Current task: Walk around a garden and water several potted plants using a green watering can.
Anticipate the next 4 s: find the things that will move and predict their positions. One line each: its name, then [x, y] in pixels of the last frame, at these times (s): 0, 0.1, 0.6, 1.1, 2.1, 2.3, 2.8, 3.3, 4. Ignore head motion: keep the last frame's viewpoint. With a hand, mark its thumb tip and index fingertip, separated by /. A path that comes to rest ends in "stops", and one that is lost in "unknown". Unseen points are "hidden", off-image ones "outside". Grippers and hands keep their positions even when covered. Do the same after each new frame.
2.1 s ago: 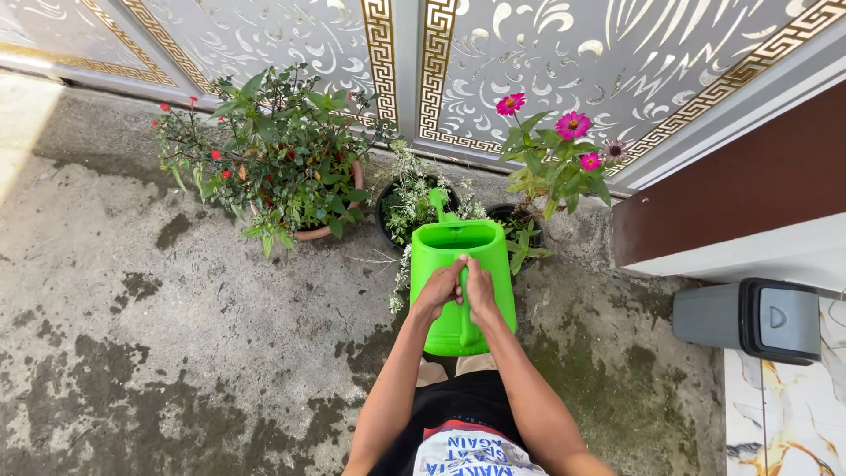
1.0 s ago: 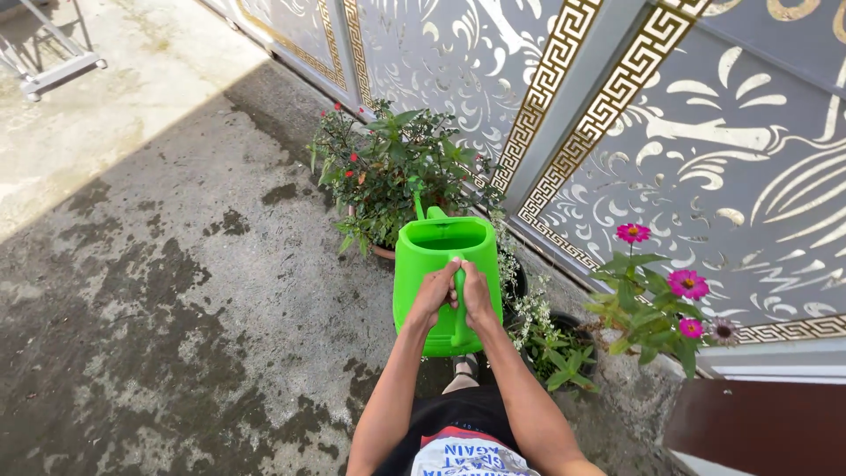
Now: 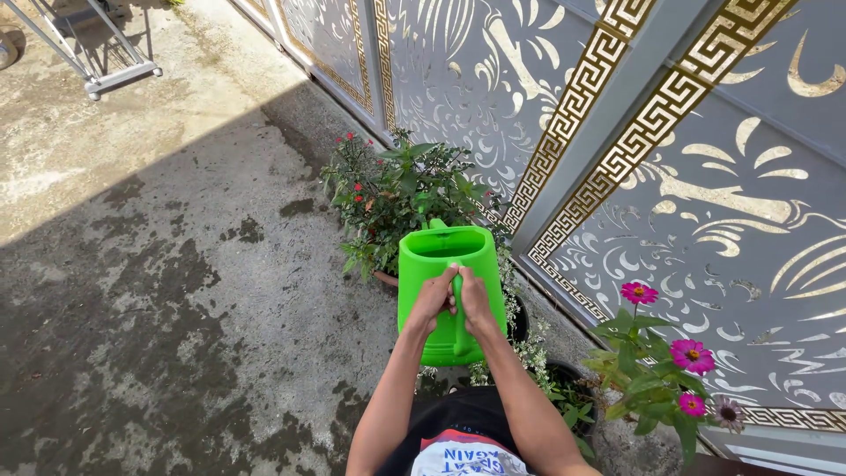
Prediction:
green watering can: [449, 290] [448, 296] [431, 346] [453, 396] [552, 469] outside [564, 468] [553, 456] [519, 436]
left hand: [454, 266]/[453, 289] [451, 272]/[452, 295] [442, 322]/[437, 346] [467, 371]/[454, 396] [564, 436]/[554, 464] [571, 445]/[561, 474] [574, 438]/[566, 468] [563, 423]/[554, 452] [539, 406]/[524, 432]
right hand: [464, 265]/[452, 287] [461, 272]/[449, 294] [452, 324]/[435, 345] [476, 378]/[455, 395] [577, 443]/[561, 457] [582, 451]/[567, 473] [587, 444]/[570, 464] [578, 431]/[559, 446] [550, 415]/[530, 429]

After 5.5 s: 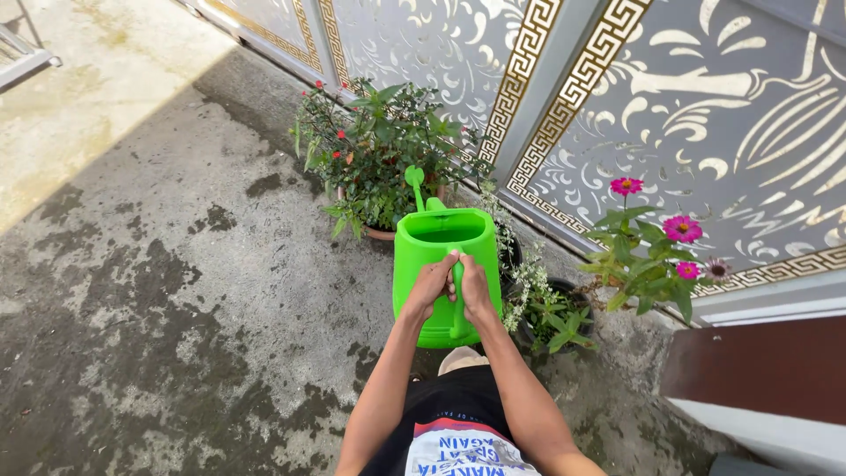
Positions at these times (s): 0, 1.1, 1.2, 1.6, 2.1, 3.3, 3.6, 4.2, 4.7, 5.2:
green watering can: [447, 272] [456, 235] [455, 244] [469, 282] [540, 333] [668, 439] [670, 432] [659, 457] [670, 436] [650, 429]
left hand: [454, 252]/[451, 277] [457, 211]/[457, 236] [457, 220]/[456, 245] [477, 266]/[470, 290] [549, 318]/[537, 339] [678, 416]/[664, 438] [682, 409]/[668, 432] [664, 428]/[651, 450] [678, 417]/[663, 439] [657, 409]/[647, 433]
right hand: [465, 252]/[452, 271] [467, 210]/[456, 233] [467, 220]/[456, 243] [487, 268]/[471, 288] [561, 323]/[541, 334] [692, 422]/[670, 429] [694, 416]/[672, 424] [682, 434]/[663, 443] [695, 426]/[671, 432] [670, 415]/[649, 425]

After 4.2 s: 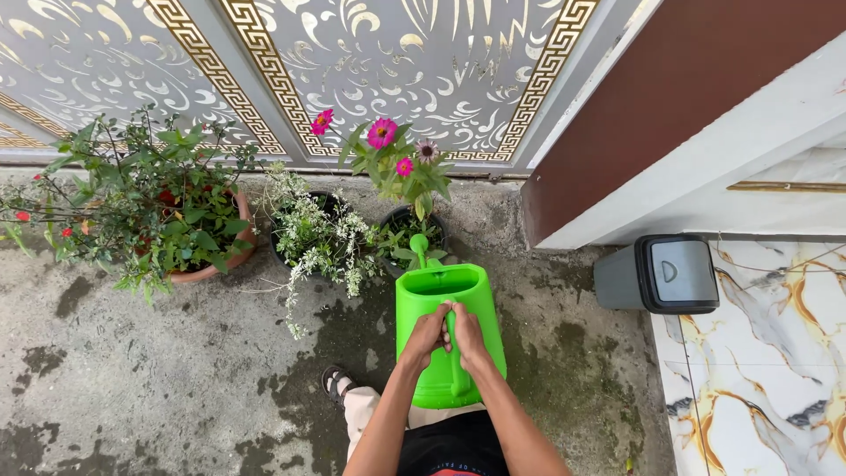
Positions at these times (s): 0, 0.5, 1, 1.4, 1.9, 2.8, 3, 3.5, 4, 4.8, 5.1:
green watering can: [448, 329] [442, 308] [424, 314] [380, 308] [355, 322] [215, 322] [185, 327] [165, 285] [156, 231] [160, 293] [176, 322]
left hand: [447, 302]/[444, 327] [442, 288]/[440, 314] [422, 293]/[425, 318] [380, 297]/[388, 321] [354, 300]/[359, 325] [213, 305]/[221, 332] [181, 310]/[193, 335] [159, 267]/[171, 290] [140, 212]/[155, 229] [152, 273]/[168, 296] [168, 302]/[181, 327]
right hand: [453, 300]/[444, 317] [453, 287]/[440, 305] [432, 292]/[422, 311] [391, 293]/[385, 315] [362, 298]/[353, 320] [227, 300]/[223, 325] [195, 304]/[193, 330] [164, 261]/[165, 284] [145, 207]/[149, 228] [158, 267]/[162, 295] [178, 297]/[180, 324]

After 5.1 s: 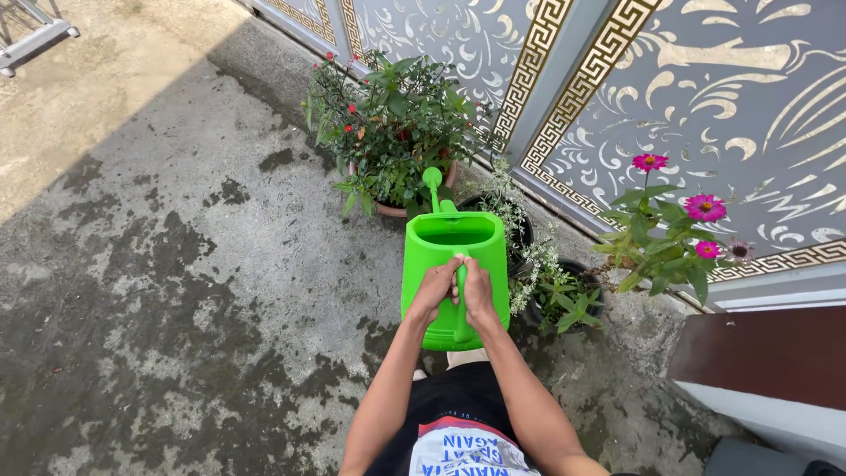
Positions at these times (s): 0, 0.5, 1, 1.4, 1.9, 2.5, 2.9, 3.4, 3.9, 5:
green watering can: [455, 275] [471, 249] [486, 198] [482, 194] [472, 240] [455, 274] [464, 236] [480, 198] [483, 196] [423, 278]
left hand: [459, 256]/[456, 281] [474, 231]/[471, 256] [488, 181]/[488, 202] [481, 178]/[482, 200] [472, 222]/[474, 243] [460, 255]/[458, 278] [468, 220]/[466, 244] [479, 180]/[485, 197] [483, 176]/[484, 198] [426, 258]/[426, 284]
right hand: [469, 256]/[456, 278] [484, 231]/[472, 252] [497, 179]/[487, 199] [491, 175]/[481, 195] [482, 221]/[470, 242] [470, 256]/[456, 276] [479, 220]/[466, 238] [488, 177]/[478, 196] [493, 173]/[483, 193] [437, 256]/[425, 281]

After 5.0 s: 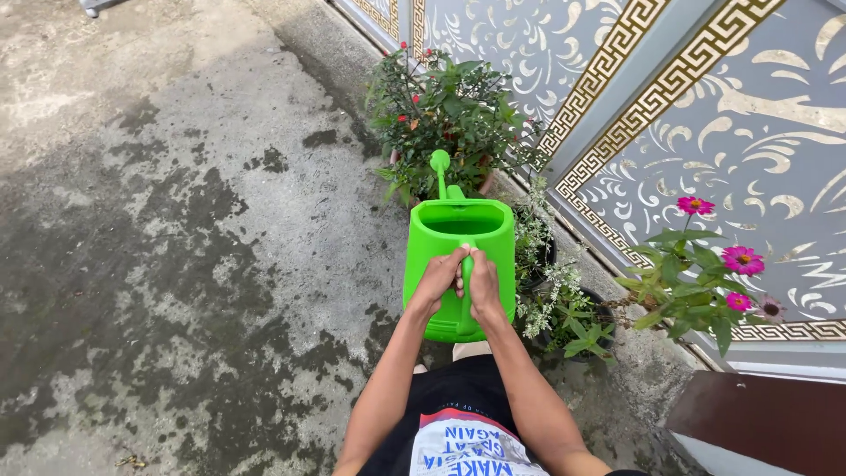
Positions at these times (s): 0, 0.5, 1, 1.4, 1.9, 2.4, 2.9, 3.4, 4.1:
green watering can: [459, 266] [399, 241] [354, 147] [340, 91] [330, 61] [300, 74] [252, 116] [222, 142] [292, 127]
left hand: [465, 247]/[460, 272] [402, 226]/[403, 252] [355, 130]/[359, 155] [341, 77]/[352, 97] [336, 53]/[331, 71] [310, 70]/[295, 84] [261, 113]/[245, 128] [232, 138]/[215, 151] [305, 121]/[285, 132]
right hand: [476, 247]/[459, 269] [416, 224]/[405, 250] [367, 131]/[360, 155] [353, 81]/[345, 101] [341, 53]/[328, 65] [312, 76]/[295, 80] [262, 120]/[245, 124] [234, 147]/[220, 147] [306, 130]/[293, 130]

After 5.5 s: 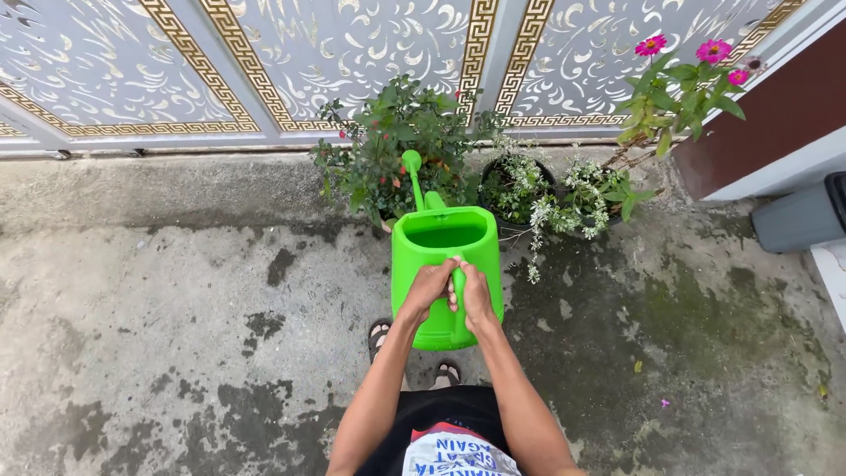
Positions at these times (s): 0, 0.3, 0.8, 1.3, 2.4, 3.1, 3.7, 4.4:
green watering can: [447, 274] [468, 286] [509, 291] [506, 251] [607, 206] [574, 184] [600, 199] [583, 224]
left hand: [455, 258]/[451, 285] [480, 270]/[475, 297] [521, 275]/[508, 301] [527, 241]/[507, 260] [620, 193]/[607, 212] [585, 168]/[580, 189] [618, 182]/[608, 202] [597, 205]/[591, 225]
right hand: [465, 262]/[452, 279] [488, 275]/[473, 288] [528, 283]/[510, 294] [533, 250]/[512, 255] [626, 198]/[609, 209] [592, 173]/[579, 185] [624, 188]/[608, 200] [604, 209]/[590, 220]

